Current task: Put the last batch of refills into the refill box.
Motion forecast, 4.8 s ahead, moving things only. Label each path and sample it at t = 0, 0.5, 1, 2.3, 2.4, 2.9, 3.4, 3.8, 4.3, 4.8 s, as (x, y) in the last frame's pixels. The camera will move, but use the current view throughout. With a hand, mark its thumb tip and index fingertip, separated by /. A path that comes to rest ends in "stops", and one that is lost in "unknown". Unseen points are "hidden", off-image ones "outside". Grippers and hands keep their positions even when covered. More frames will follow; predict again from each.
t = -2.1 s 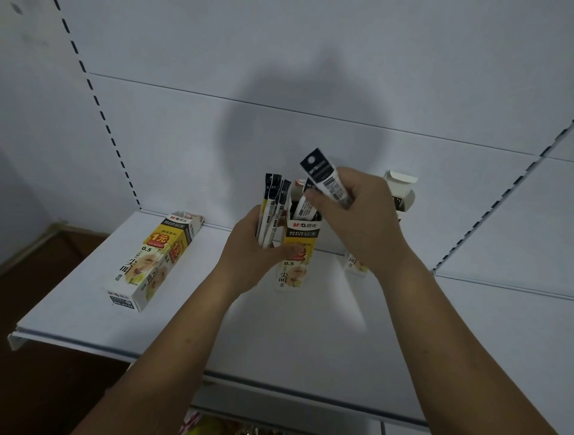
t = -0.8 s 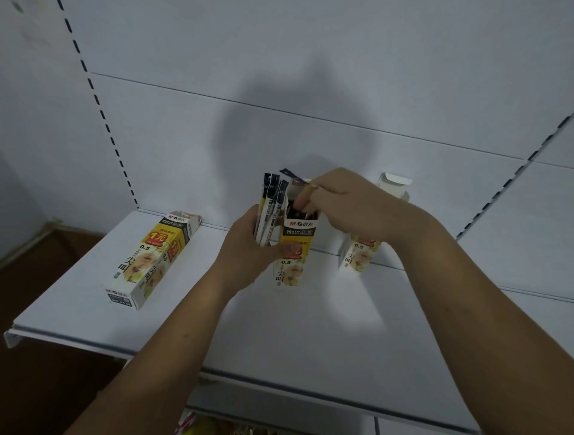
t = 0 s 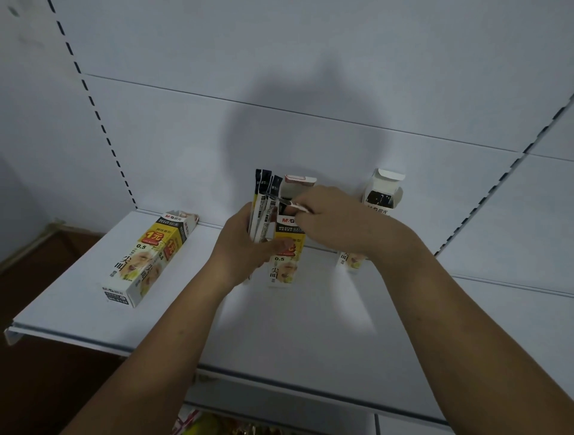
open yellow refill box with red-printed flap: (288, 240) (272, 217) (278, 217) stops
open yellow refill box with white flap: (369, 225) (369, 225) (369, 225) (361, 269) (361, 269) (360, 268) (359, 267) (359, 266) (362, 255) (375, 257)
bunch of packaged pen refills: (262, 215) (242, 198) (261, 223) (332, 248) (332, 248) (332, 248) (331, 247) (330, 246) (325, 238) (326, 258)
white refill packet with black top: (303, 210) (355, 209) (407, 235) (452, 196) (436, 201) (394, 224) (369, 234) hidden hidden hidden
left hand: (290, 240)/(278, 222) (272, 218)/(261, 201) (296, 228)/(282, 226) (357, 273)/(355, 259) (358, 275)/(355, 259) (359, 273)/(354, 258) (357, 272)/(354, 257) (357, 272)/(353, 256) (354, 253)/(346, 232) (334, 257)/(346, 262)
right hand: (302, 213)/(308, 230) (338, 186)/(333, 193) (405, 242)/(393, 235) (448, 203)/(449, 194) (433, 210)/(432, 201) (402, 209)/(419, 194) (381, 230)/(372, 225) (394, 237)/(363, 245) (391, 239)/(379, 223) (341, 255)/(335, 253)

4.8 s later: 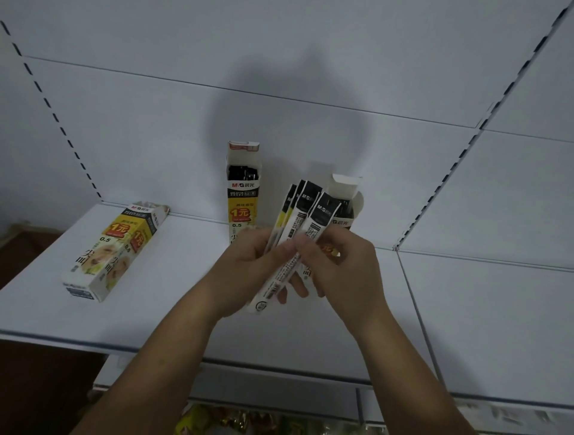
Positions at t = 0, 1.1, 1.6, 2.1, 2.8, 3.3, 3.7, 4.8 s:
bunch of packaged pen refills: (290, 239) (300, 246) (309, 244) (286, 208) (295, 208) (298, 210) stops
pair of white refill packets: hidden hidden hidden (431, 160) (405, 163) (357, 178) (352, 187) (336, 204)
left hand: (297, 237)/(311, 242) (301, 237)/(314, 234) (307, 235)/(317, 228) (300, 211)/(300, 225) (323, 229)/(314, 205) (325, 229)/(318, 209) stops
right hand: (304, 235)/(299, 234) (316, 242)/(309, 239) (329, 237)/(327, 231) (432, 140)/(431, 149) (400, 151)/(410, 151) (348, 177)/(349, 169) (342, 187)/(340, 176) (348, 199)/(335, 197)

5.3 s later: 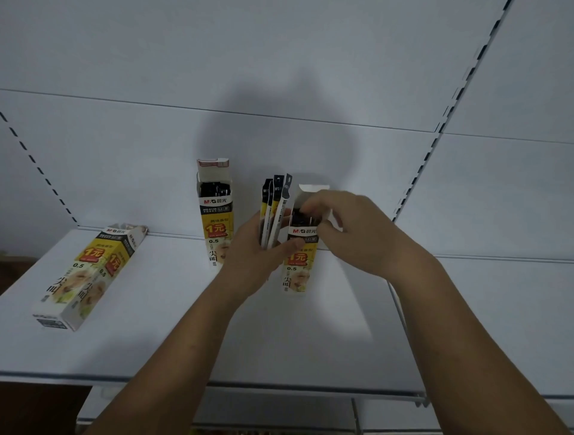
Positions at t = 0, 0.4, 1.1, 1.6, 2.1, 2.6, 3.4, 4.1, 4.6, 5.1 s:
bunch of packaged pen refills: (273, 222) (273, 223) (261, 232) (291, 246) (254, 218) (270, 225) stops
pair of white and yellow refill packets: hidden hidden hidden hidden (387, 159) (345, 163) (337, 165) (339, 168) (343, 166) (333, 174)
left hand: (299, 239)/(293, 223) (301, 239)/(295, 223) (264, 223)/(286, 234) (290, 237)/(308, 247) (291, 227)/(278, 212) (300, 241)/(295, 213) (302, 240)/(297, 210) (301, 241)/(294, 211) (300, 242)/(296, 213) (302, 240)/(293, 209)
right hand: (322, 220)/(300, 214) (308, 225)/(300, 216) (312, 229)/(309, 235) (316, 238)/(308, 236) (395, 153)/(386, 153) (348, 157)/(342, 157) (337, 158)/(338, 167) (341, 163)/(337, 164) (344, 168)/(341, 165) (318, 198)/(335, 192)

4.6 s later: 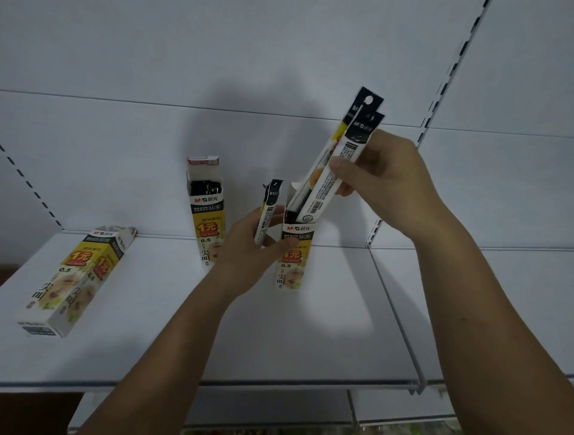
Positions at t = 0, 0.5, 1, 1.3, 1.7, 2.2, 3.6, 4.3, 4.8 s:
pair of white and yellow refill packets: (334, 161) (323, 170) (318, 178) (316, 177) (297, 187) (292, 183) (320, 174) (323, 187) (346, 157)
right hand: (334, 163)/(332, 160) (310, 193)/(326, 188) (317, 165)/(321, 155) (316, 163)/(317, 154) (297, 213)/(301, 203) (301, 216)/(299, 210) (323, 159)/(333, 140) (324, 179)/(330, 185) (355, 145)/(359, 138)

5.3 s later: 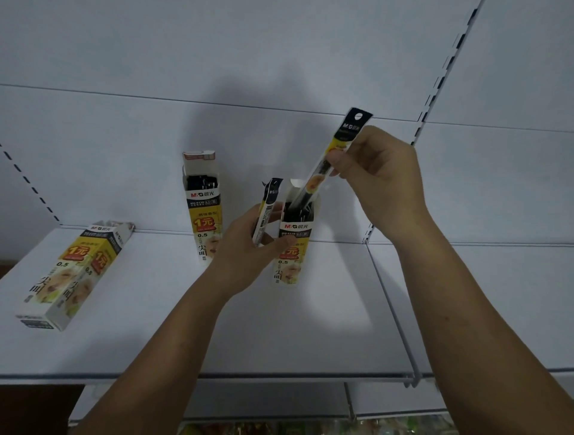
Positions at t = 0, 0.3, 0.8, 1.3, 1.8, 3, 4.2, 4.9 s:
bunch of packaged pen refills: (263, 220) (263, 220) (264, 219) (263, 218) (262, 217) (285, 219) (256, 213) (263, 219)
pair of white and yellow refill packets: (327, 165) (331, 171) (301, 194) (295, 209) hidden hidden hidden hidden
pair of refill packets, one with crumpled top: hidden hidden hidden hidden hidden hidden (345, 155) (331, 160)
left hand: (291, 235)/(283, 204) (291, 236)/(284, 205) (292, 235)/(285, 204) (290, 233)/(284, 203) (290, 231)/(284, 204) (287, 216)/(301, 224) (289, 232)/(277, 197) (290, 232)/(287, 209)
right hand: (332, 156)/(332, 150) (336, 162)/(341, 165) (304, 188)/(304, 184) (309, 201)/(292, 213) (313, 216)/(288, 220) (302, 205)/(296, 207) (355, 133)/(351, 147) (333, 142)/(326, 142)

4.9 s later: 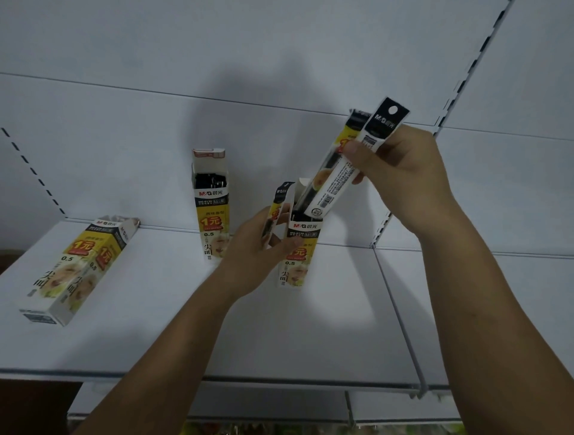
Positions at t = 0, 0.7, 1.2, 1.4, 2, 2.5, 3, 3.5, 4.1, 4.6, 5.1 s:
pair of refill packets, one with crumpled top: (345, 163) (335, 173) (324, 180) (315, 184) (305, 191) (305, 188) (300, 182) (301, 184) (311, 185) (325, 171) (316, 184)
right hand: (348, 145)/(341, 145) (333, 150)/(329, 154) (320, 160)/(315, 162) (316, 166)/(311, 162) (317, 188)/(320, 179) (315, 215)/(307, 221) (293, 235)/(301, 231) (289, 250)/(296, 243) (307, 175)/(311, 182) (328, 162)/(330, 164) (312, 180)/(314, 182)

